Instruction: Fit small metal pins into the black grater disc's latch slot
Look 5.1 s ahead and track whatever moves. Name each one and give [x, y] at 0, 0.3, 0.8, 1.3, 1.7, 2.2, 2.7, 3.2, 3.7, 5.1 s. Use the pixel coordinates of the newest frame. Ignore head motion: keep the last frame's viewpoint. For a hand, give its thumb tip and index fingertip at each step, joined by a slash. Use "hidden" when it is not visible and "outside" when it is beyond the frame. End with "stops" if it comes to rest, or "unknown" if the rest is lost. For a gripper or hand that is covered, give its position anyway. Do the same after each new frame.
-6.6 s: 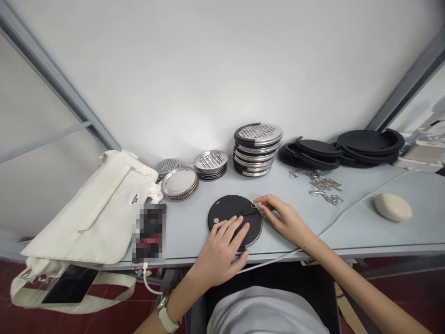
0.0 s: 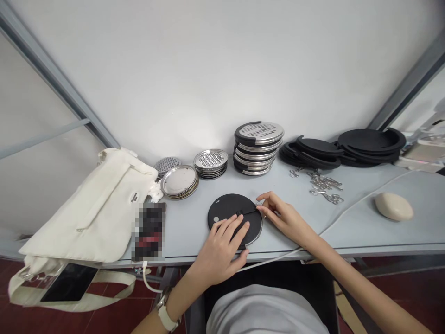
right hand: [260, 206]/[258, 202] [260, 207]/[255, 203] [259, 208]/[254, 205] [259, 209]/[250, 206] [259, 209]/[251, 205] [258, 209]/[252, 205] [258, 210]/[253, 207] [258, 210]/[253, 206] [259, 208]/[255, 205] [266, 200]/[263, 203]

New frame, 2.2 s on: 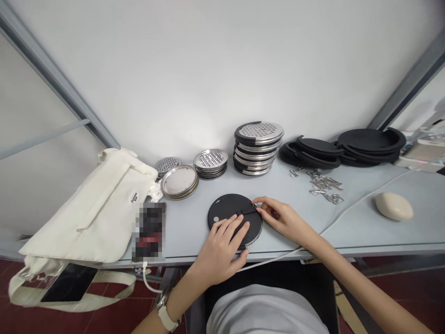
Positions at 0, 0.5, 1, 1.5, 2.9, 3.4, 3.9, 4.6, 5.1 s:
right hand: [258, 209]/[252, 205] [258, 210]/[253, 207] [258, 210]/[253, 206] [259, 208]/[255, 205] [266, 200]/[263, 203] [261, 205]/[255, 200] [260, 207]/[249, 203] [261, 209]/[250, 204] [259, 211]/[250, 205]

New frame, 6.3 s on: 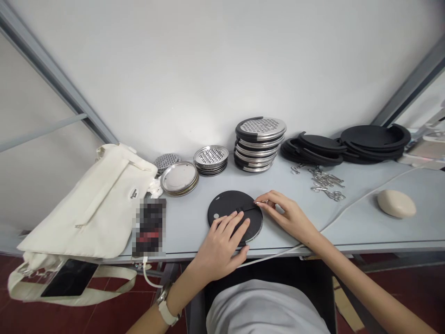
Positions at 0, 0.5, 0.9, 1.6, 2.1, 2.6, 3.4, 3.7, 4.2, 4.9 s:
right hand: [262, 203]/[255, 205] [263, 201]/[253, 194] [262, 202]/[258, 205] [259, 207]/[253, 202] stops

